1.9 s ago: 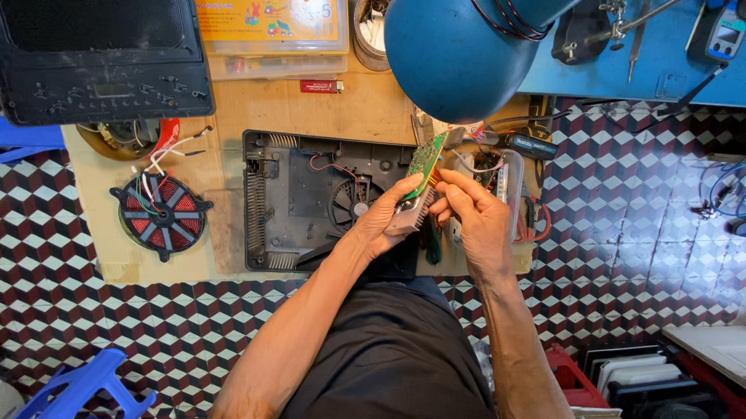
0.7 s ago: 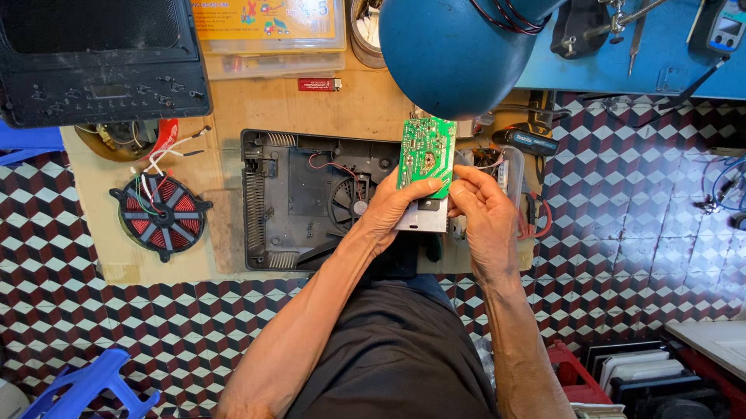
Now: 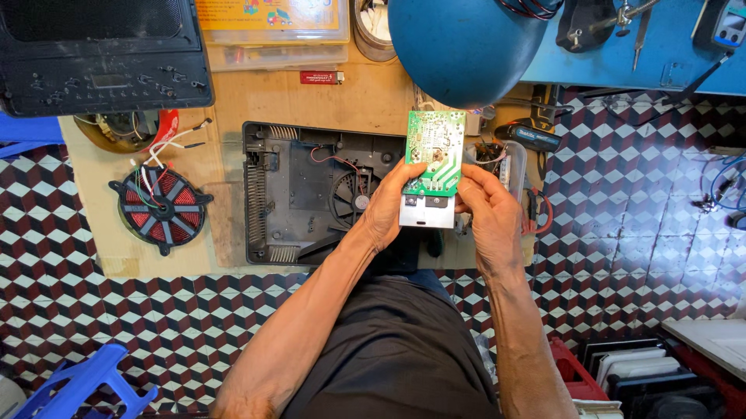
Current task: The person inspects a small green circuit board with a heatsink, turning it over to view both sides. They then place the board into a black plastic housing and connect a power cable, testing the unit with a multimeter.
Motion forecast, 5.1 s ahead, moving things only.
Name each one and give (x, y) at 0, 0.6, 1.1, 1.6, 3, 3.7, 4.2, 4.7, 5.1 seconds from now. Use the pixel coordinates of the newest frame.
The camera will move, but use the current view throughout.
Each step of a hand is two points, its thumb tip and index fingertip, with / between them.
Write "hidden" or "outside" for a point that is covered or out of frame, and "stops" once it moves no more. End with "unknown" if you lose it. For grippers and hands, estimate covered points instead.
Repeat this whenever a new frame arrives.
green circuit board with heatsink: (432, 168) (432, 169) (434, 171) (434, 171) (433, 173) (429, 170) (426, 166) (417, 172) (424, 181)
left hand: (418, 164)/(435, 157) (419, 164)/(437, 158) (417, 162)/(438, 162) (414, 161)/(438, 166) (413, 162)/(437, 167) (415, 161)/(424, 152) (409, 164)/(416, 152) (407, 160)/(423, 154) (419, 168)/(434, 165)
right hand: (464, 183)/(458, 167) (454, 183)/(457, 163) (459, 189)/(459, 168) (457, 193)/(457, 168) (462, 186)/(456, 172) (441, 188)/(450, 170) (428, 187)/(438, 163) (427, 174)/(430, 153) (433, 174)/(434, 154)

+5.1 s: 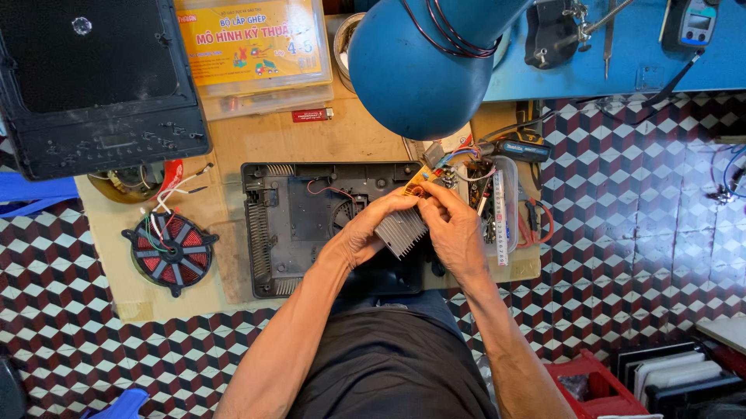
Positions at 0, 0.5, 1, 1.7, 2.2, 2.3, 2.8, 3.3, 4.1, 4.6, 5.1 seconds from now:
green circuit board with heatsink: (414, 209) (421, 200) (429, 184) (436, 170) (434, 169) (434, 170) (432, 175) stops
left hand: (407, 198)/(423, 193) (402, 190)/(421, 183) (408, 174)/(415, 163) (415, 169)/(417, 151) (416, 166)/(415, 151) (415, 166)/(416, 151) (415, 169)/(419, 157) (417, 169)/(420, 148) (415, 170)/(414, 150) (415, 172)/(416, 147) (408, 170)/(416, 157)
right hand: (421, 202)/(422, 183) (473, 184)/(459, 177) (465, 172)/(450, 168) (461, 169)/(450, 161) (455, 180)/(452, 163) (453, 179)/(451, 162) (450, 176)/(447, 161) (449, 175)/(444, 162) (455, 172)/(445, 169) stops

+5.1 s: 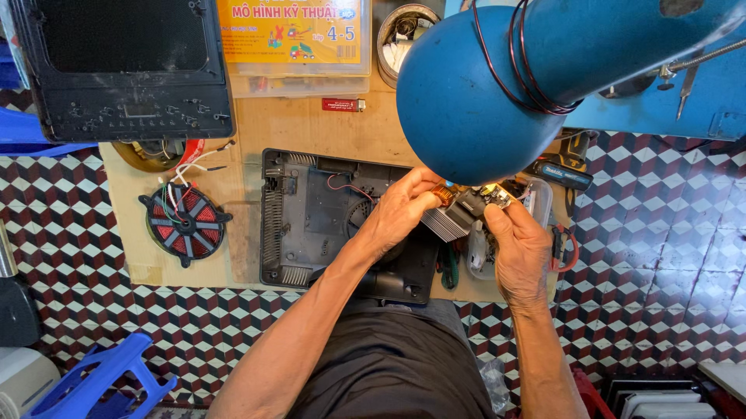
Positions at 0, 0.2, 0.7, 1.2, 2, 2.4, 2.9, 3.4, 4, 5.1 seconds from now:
green circuit board with heatsink: (460, 206) (463, 204) (463, 205) (455, 212) (451, 217) (449, 217) (451, 218) (459, 216) stops
left hand: (439, 196)/(448, 180) (444, 202)/(448, 180) (445, 198)/(447, 178) (425, 192)/(445, 180) (423, 198)/(442, 183) (419, 199)/(437, 182) (421, 198)/(440, 183) (430, 205)/(447, 191) (429, 202)/(442, 188) (428, 198)/(439, 183)
right hand: (491, 210)/(484, 196) (492, 210)/(482, 202) (485, 214)/(482, 194) (500, 198)/(485, 181) (502, 193)/(481, 180) (496, 193)/(481, 182) (500, 191)/(483, 180) (513, 193)/(492, 177) (513, 192)/(493, 176) (499, 197)/(486, 186)

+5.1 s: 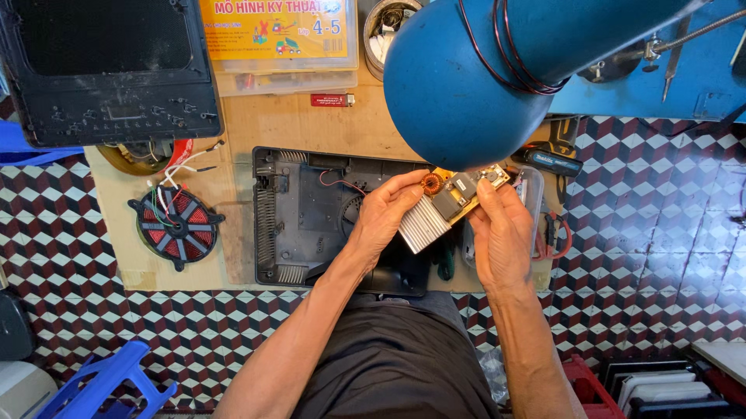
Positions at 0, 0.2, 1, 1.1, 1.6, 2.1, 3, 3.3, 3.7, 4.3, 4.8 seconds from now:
green circuit board with heatsink: (446, 203) (446, 203) (439, 202) (438, 202) (431, 199) (438, 203) stops
left hand: (418, 189)/(429, 175) (417, 189)/(428, 175) (419, 185)/(428, 173) (423, 190)/(425, 176) (440, 216)/(434, 173) (418, 199)/(450, 203) (430, 205)/(438, 197) (433, 210)/(439, 199) (432, 210)/(438, 199) (433, 211)/(439, 201) (431, 203)/(434, 201)
right hand: (488, 186)/(475, 176) (485, 187)/(473, 175) (474, 184)/(461, 178) (473, 184)/(459, 176) (481, 185)/(462, 171) (478, 196)/(483, 175) (454, 202)/(457, 177) (454, 203)/(457, 180) (453, 203)/(457, 182) (452, 204)/(455, 183) (450, 209)/(451, 187)

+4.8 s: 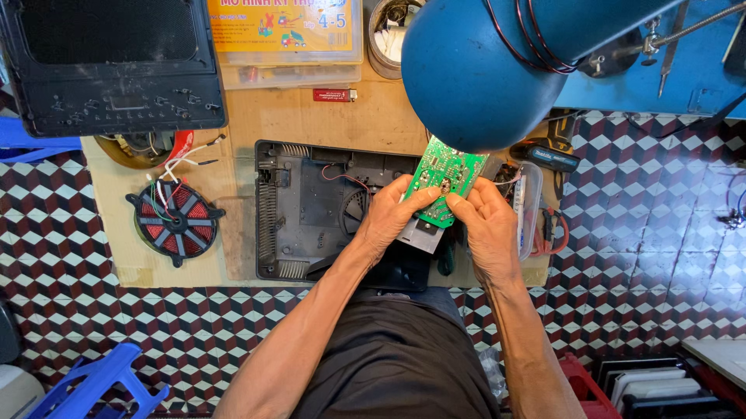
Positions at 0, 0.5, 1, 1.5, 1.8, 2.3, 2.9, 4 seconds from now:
green circuit board with heatsink: (442, 191) (444, 193) (441, 194) (441, 196) (441, 196) (442, 196) (441, 196) (460, 193)
left hand: (433, 191)/(434, 191) (436, 192)/(437, 190) (438, 191)/(443, 190) (439, 191)/(446, 191) (440, 189)/(447, 191) (439, 191)/(447, 191) (441, 189)/(449, 190) (461, 230)/(450, 201)
right hand: (452, 197)/(452, 176) (454, 200)/(453, 180) (455, 203)/(456, 178) (455, 203)/(452, 180) (455, 203)/(454, 179) (456, 201)/(454, 179) (457, 203)/(455, 179) (497, 185)/(467, 162)

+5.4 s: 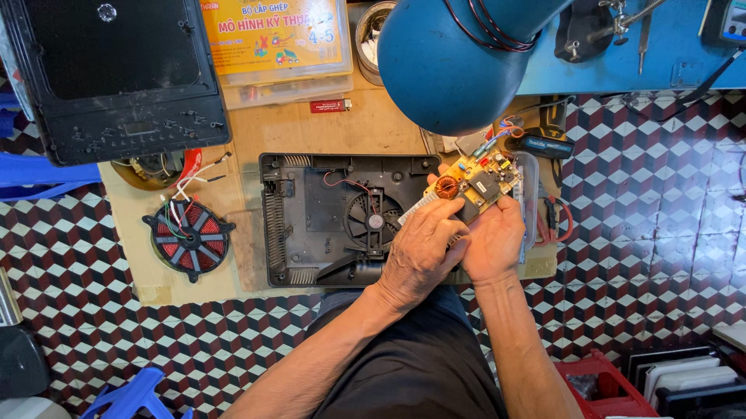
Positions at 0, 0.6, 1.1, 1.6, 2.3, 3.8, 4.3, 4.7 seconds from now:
green circuit board with heatsink: (459, 196) (460, 195) (454, 194) (400, 201) (398, 192) (416, 177) (417, 183) (421, 182)
long narrow white and green control panel strip: (519, 207) (519, 207) (519, 207) (519, 207) (525, 203) (525, 230) stops
left hand: (465, 243)/(460, 228) (464, 240)/(459, 225) (439, 232)/(439, 185) (401, 203)/(406, 197) (407, 190)/(406, 185) (417, 180)/(422, 169) (418, 182)/(421, 172) (420, 186)/(420, 177)
right hand: (498, 192)/(460, 162) (497, 190)/(460, 162) (469, 194)/(445, 180) (508, 232)/(514, 218) (520, 227)/(532, 217) (456, 209)/(449, 187) (434, 208)/(441, 178) (439, 207)/(439, 180)

